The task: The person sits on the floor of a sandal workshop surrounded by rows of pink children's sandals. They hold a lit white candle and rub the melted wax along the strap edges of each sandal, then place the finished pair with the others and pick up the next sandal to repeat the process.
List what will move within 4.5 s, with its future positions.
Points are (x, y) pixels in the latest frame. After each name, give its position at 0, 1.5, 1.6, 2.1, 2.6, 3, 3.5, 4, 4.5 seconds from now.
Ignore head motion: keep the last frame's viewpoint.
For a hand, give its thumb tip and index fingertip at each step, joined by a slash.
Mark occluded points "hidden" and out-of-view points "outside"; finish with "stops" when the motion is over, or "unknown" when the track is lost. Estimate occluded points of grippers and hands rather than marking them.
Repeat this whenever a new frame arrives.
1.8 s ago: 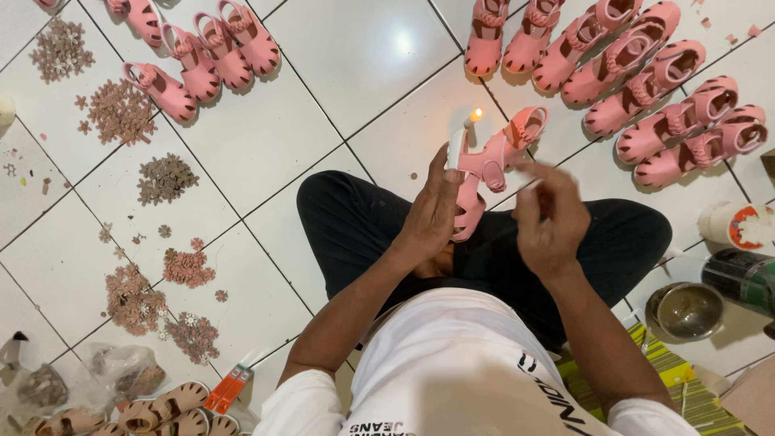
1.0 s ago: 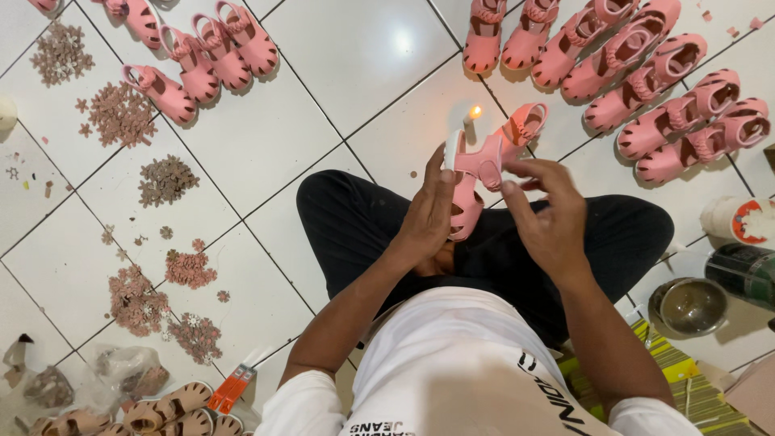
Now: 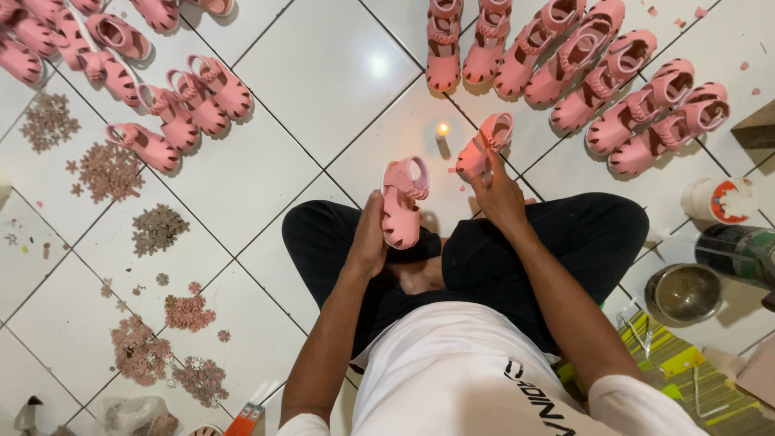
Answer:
pink child's sandal: (402, 203) (378, 222) (373, 219) (371, 185) (385, 70) (395, 2) stops
pink child's sandal: (484, 144) (446, 249) (439, 251) (399, 246) (390, 128) (405, 60) stops
pink child's sandal: (200, 103) (200, 103) (200, 103) (200, 103) (200, 103) (200, 103) (200, 103) (202, 95) (353, 157)
pink child's sandal: (223, 87) (223, 87) (223, 87) (223, 87) (223, 87) (223, 87) (223, 87) (226, 81) (377, 157)
left hand: (376, 190)/(401, 187) (311, 154)/(380, 180) (283, 172)/(353, 165) (351, 179)/(390, 171) (332, 182)/(362, 169) (358, 175)/(372, 167) (299, 121)/(273, 104) (235, 84)/(222, 57) (366, 167)/(372, 153)
right hand: (467, 176)/(489, 152) (445, 260)/(443, 239) (435, 262)/(439, 236) (406, 247)/(409, 206) (384, 112)/(403, 92) (403, 78)/(413, 49) (391, 201)/(381, 185) (410, 206)/(408, 189) (411, 154)/(393, 152)

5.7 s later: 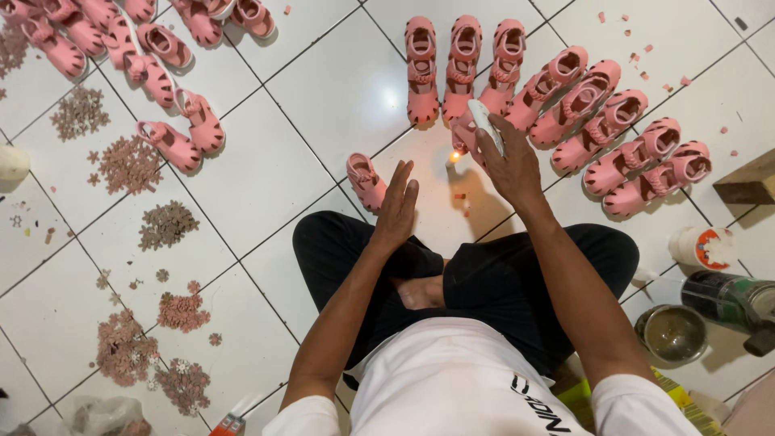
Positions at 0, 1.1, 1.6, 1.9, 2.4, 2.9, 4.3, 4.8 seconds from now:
pink child's sandal: (477, 131) (488, 137) (457, 132) (476, 133) (440, 146) (481, 137) (459, 207) (452, 220)
left hand: (412, 185)/(409, 165) (407, 188)/(401, 171) (400, 187)/(396, 175) (407, 181)/(401, 167) (403, 183)/(398, 168) (406, 186)/(399, 172) (471, 221)/(462, 206) (423, 203)/(467, 215)
right hand: (482, 133)/(493, 116) (482, 161)/(518, 120) (476, 152)/(469, 120) (495, 156)/(487, 123) (462, 160)/(444, 135) (499, 152)/(485, 125) (485, 192)/(474, 190) (492, 201)/(482, 203)

